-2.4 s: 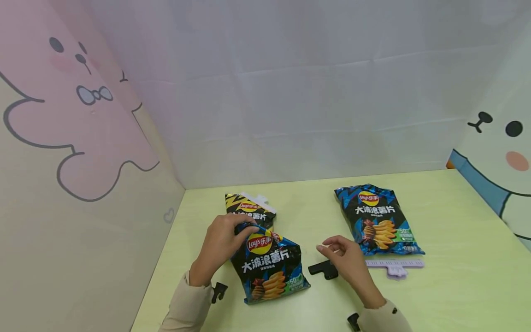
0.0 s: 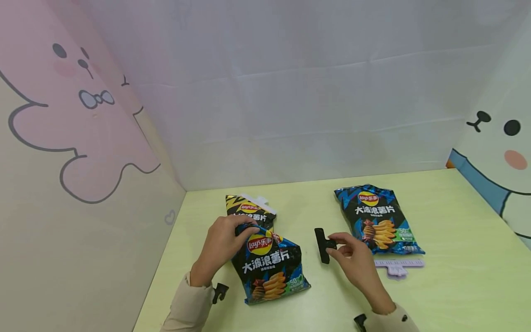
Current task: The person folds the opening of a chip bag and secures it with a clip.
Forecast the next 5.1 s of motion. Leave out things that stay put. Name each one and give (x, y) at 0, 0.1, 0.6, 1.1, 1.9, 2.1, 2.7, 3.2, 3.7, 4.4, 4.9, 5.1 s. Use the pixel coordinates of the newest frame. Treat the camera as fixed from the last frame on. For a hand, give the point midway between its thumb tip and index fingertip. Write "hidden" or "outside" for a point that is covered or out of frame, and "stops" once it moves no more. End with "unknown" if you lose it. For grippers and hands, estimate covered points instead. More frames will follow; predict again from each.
black bag clip: (324, 245) (322, 245) (314, 241) (303, 238) (279, 241) (275, 240) (274, 239) (272, 237) (272, 235) (274, 234) (274, 236) (274, 238)
left hand: (256, 228) (256, 228) (256, 228) (256, 228) (256, 229) (257, 230) (258, 230) (260, 232) (263, 232) (260, 228) (241, 227) (247, 235)
right hand: (327, 242) (325, 242) (318, 239) (310, 238) (289, 240) (285, 240) (284, 241) (284, 238) stops

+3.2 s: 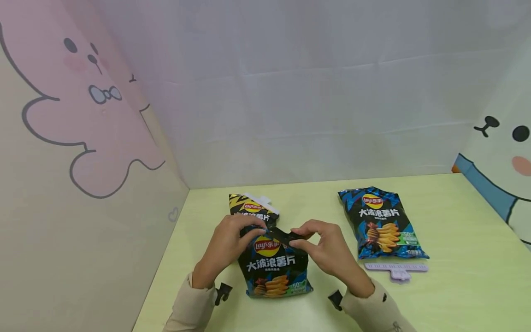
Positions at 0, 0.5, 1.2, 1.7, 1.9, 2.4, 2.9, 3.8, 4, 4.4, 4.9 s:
blue and black chip bag: (273, 263) (274, 262) (275, 262) (274, 263) (274, 264) (278, 262) (285, 257) (294, 234) (296, 231) (301, 224) (305, 219)
black bag clip: (283, 238) (282, 238) (283, 239) (282, 240) (283, 240) (288, 237) (297, 231) (309, 210) (311, 207) (316, 201) (319, 196)
left hand: (264, 231) (267, 231) (265, 227) (245, 226) (250, 234) (270, 259) (275, 257) (274, 246) (277, 243) (278, 239) (282, 235)
right hand: (289, 238) (286, 237) (286, 236) (286, 236) (286, 237) (291, 233) (300, 224) (313, 205) (315, 202) (319, 194) (320, 189)

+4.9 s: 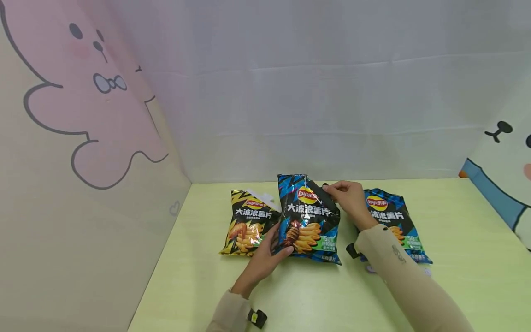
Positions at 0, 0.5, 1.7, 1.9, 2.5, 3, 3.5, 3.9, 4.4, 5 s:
left hand: (284, 233) (288, 232) (299, 241) (301, 244) (302, 237) (313, 225) (326, 216) (339, 217) (358, 217) (362, 218)
right hand: (324, 188) (326, 191) (326, 197) (326, 197) (328, 195) (340, 196) (354, 201) (367, 204) (385, 205) (399, 209)

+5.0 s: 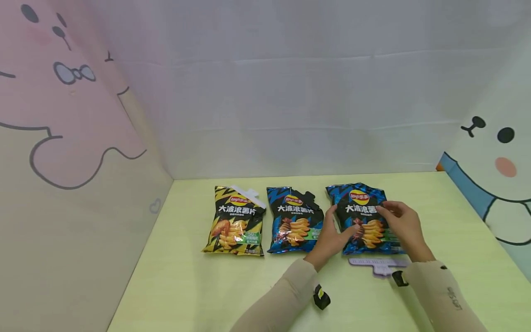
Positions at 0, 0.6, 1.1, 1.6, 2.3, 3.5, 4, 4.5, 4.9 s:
blue and black chip bag: (366, 219) (365, 219) (365, 218) (364, 218) (363, 216) (360, 211) (356, 211) (354, 213) (349, 216)
left hand: (344, 214) (348, 218) (347, 220) (349, 221) (348, 219) (340, 215) (337, 217) (333, 219) (327, 221)
right hand: (380, 204) (388, 213) (386, 214) (384, 213) (385, 212) (382, 208) (380, 210) (378, 213) (367, 220)

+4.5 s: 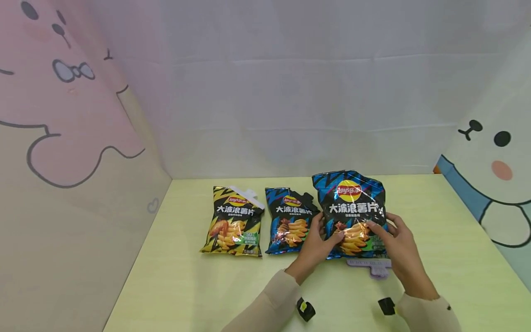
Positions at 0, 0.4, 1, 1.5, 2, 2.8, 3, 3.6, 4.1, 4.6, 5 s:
blue and black chip bag: (352, 214) (347, 217) (334, 223) (326, 231) (312, 245) (300, 261) (299, 261) (295, 262) (295, 263) (294, 264) (292, 267)
left hand: (331, 220) (325, 223) (310, 227) (298, 233) (286, 242) (275, 255) (273, 255) (265, 246) (264, 215) (292, 228) (288, 229)
right hand: (376, 214) (365, 221) (352, 226) (341, 234) (330, 246) (317, 254) (319, 246) stops

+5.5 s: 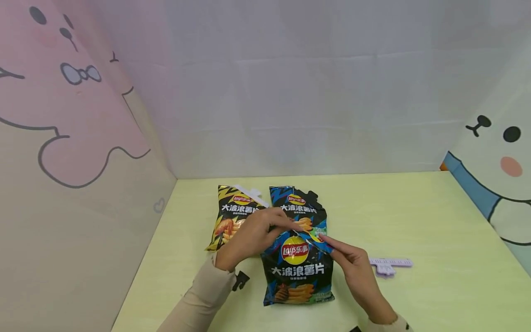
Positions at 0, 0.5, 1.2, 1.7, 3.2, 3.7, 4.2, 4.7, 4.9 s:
lilac bag clip: (384, 265) (384, 265) (384, 265) (384, 265) (379, 258) (365, 234) (358, 230) (341, 241) (329, 245)
left hand: (293, 229) (293, 230) (299, 236) stops
right hand: (324, 242) (325, 243) (326, 243) (345, 235) (385, 255) (370, 236) (367, 236) (350, 239) (336, 240)

